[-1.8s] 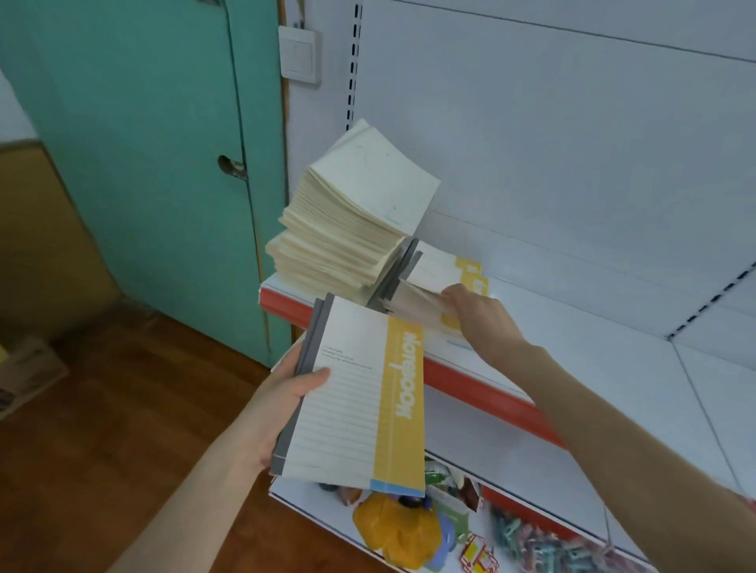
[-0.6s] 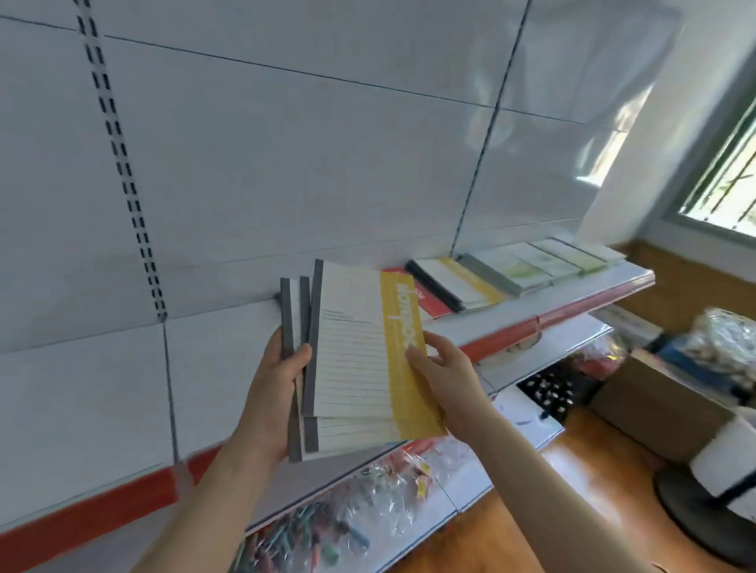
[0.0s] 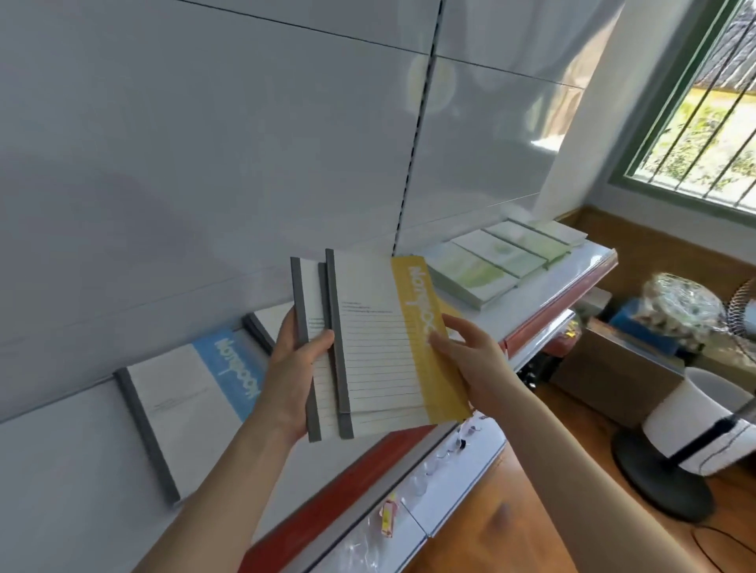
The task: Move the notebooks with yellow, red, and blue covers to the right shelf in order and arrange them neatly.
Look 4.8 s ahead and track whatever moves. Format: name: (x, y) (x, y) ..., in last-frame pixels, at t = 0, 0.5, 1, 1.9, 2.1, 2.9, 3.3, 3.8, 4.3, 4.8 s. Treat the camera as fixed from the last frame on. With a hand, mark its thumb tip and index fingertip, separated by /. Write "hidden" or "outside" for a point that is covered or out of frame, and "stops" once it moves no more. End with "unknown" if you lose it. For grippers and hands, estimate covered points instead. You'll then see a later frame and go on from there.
yellow-striped notebooks: (390, 340) (417, 289) (405, 306) stops
blue-striped notebooks: (313, 352) (352, 309) (362, 307) (210, 386) (214, 394) stops
left hand: (333, 327)/(324, 293) (319, 307)/(312, 284) (328, 307)/(315, 284) (167, 389)/(138, 367) (174, 400)/(146, 380) outside unknown
right hand: (428, 330)/(431, 315) (438, 272)/(433, 263) (427, 290)/(425, 287) (243, 338)/(245, 342) (247, 354)/(252, 355) outside unknown

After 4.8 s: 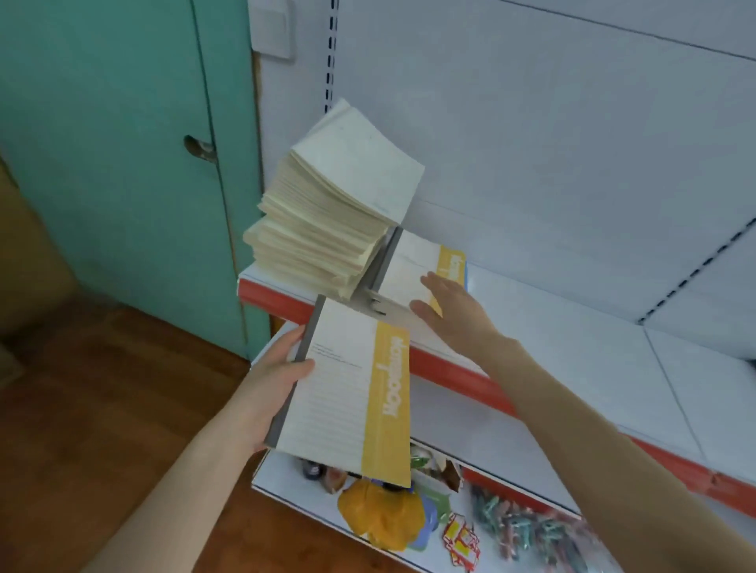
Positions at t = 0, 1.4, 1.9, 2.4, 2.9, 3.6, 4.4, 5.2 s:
yellow-striped notebooks: (348, 390) (348, 383) (384, 368) (474, 379) outside outside outside hidden
left hand: (317, 358)/(321, 322) (311, 372)/(305, 332) (347, 349)/(341, 326) (451, 373)/(440, 316) outside outside outside outside
right hand: (412, 297)/(419, 270) (443, 293)/(435, 298) (407, 421)/(401, 431) (525, 383)/(533, 368) outside outside outside outside

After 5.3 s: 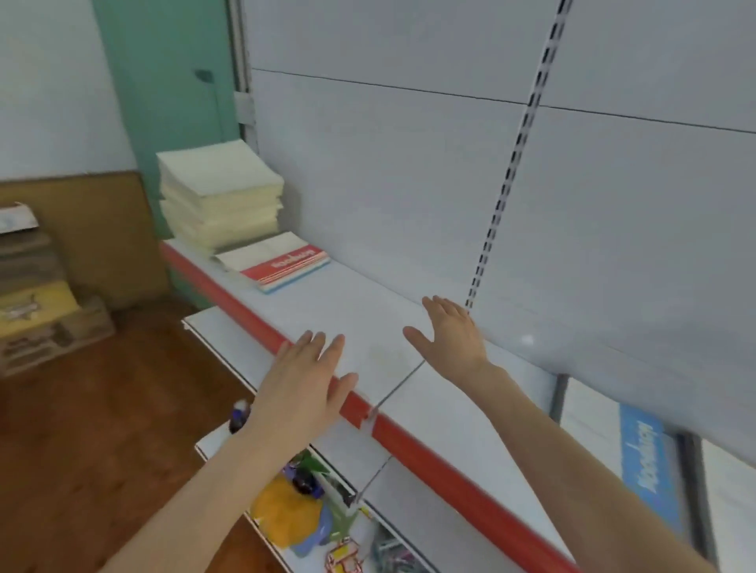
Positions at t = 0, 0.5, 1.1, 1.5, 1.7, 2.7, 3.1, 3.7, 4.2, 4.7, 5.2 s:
red-striped notebooks: (272, 259) (272, 259) (272, 259) (212, 248) (193, 276) (162, 270) (146, 279) (144, 264) (143, 268) (124, 265) (152, 255)
left hand: (350, 376)/(328, 359) (190, 304)/(180, 282) (168, 251)/(178, 255) (172, 228)/(190, 239) (176, 265)/(195, 252) (145, 243)/(168, 249) (128, 271)/(142, 251) (140, 243)/(162, 251) (127, 266)/(142, 250) (117, 263)/(132, 249) (166, 258)/(180, 247)
right hand: (406, 324)/(424, 292) (254, 280)/(271, 260) (233, 270)/(253, 266) (178, 248)/(196, 256) (141, 261)/(166, 267) (139, 280)/(156, 289) (234, 262)/(253, 255) (163, 247)/(179, 251) (226, 257)/(243, 250) (242, 231)/(251, 237) (149, 292)/(177, 299)

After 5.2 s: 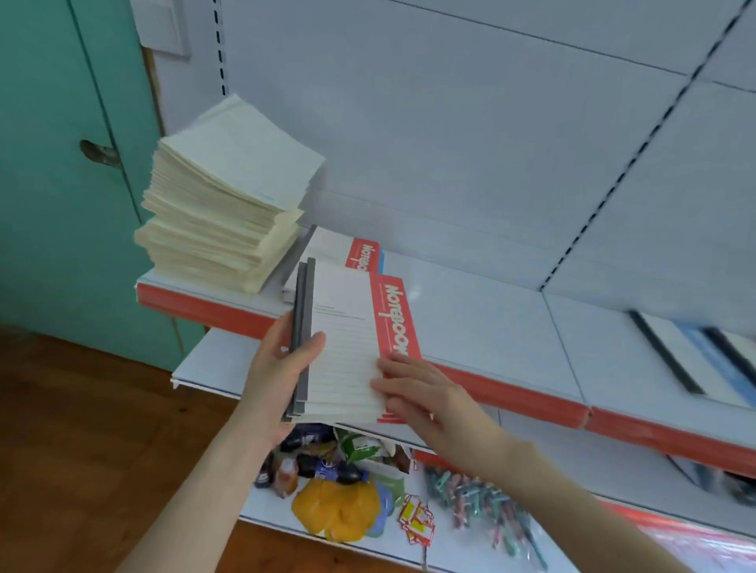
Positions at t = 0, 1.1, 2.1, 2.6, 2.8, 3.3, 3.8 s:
red-striped notebooks: (352, 343) outside outside outside hidden hidden hidden
left hand: (324, 332)/(312, 305) outside outside (632, 358)/(578, 362) (527, 392)/(478, 380) (349, 358)/(314, 357) (286, 306)/(262, 281)
right hand: (380, 398)/(369, 383) outside outside (627, 300)/(615, 274) (529, 308)/(519, 278) (351, 294)/(352, 269) (329, 298)/(329, 286)

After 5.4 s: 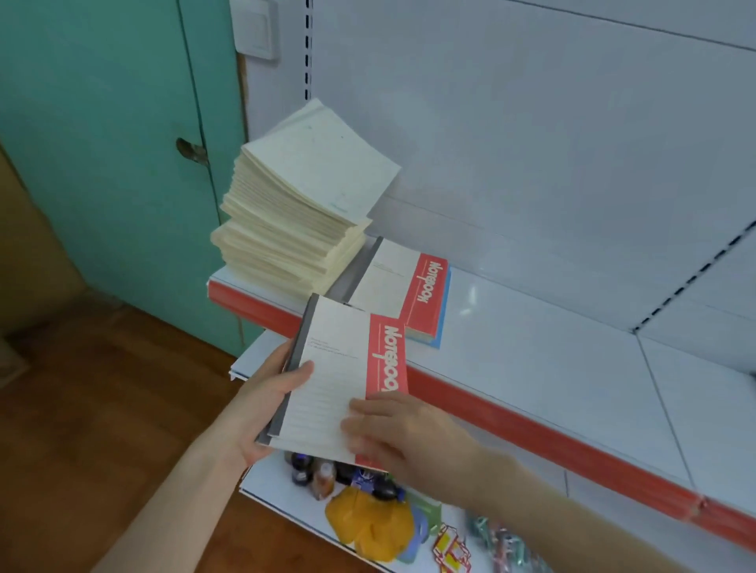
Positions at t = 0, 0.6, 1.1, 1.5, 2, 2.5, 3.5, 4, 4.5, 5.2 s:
red-striped notebooks: (343, 378) (299, 401) (344, 380) (300, 398) (294, 403) (279, 409) (693, 461) outside outside outside
left hand: (315, 359)/(320, 333) (269, 392)/(271, 347) (307, 346)/(317, 335) (269, 384)/(267, 340) (265, 387)/(267, 347) (249, 390)/(251, 350) (619, 415)/(618, 373) outside outside outside
right hand: (349, 442)/(345, 434) (404, 295)/(399, 291) (361, 451)/(357, 434) (388, 322)/(396, 302) (415, 317)/(402, 309) (402, 300)/(398, 305) (743, 443)/(727, 424) outside outside outside

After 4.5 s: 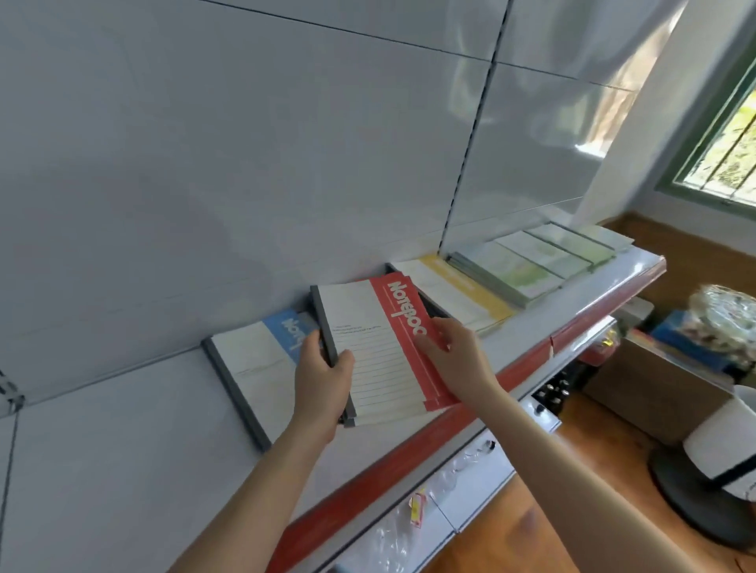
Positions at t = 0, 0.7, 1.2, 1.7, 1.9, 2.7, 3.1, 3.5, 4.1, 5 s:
red-striped notebooks: (382, 347) (400, 314) (391, 320) hidden hidden hidden hidden hidden hidden hidden
left hand: (345, 349)/(343, 330) (362, 321)/(348, 306) (87, 536)/(31, 537) unknown
right hand: (418, 330)/(420, 321) (399, 297)/(402, 303) (127, 346)/(120, 305) unknown

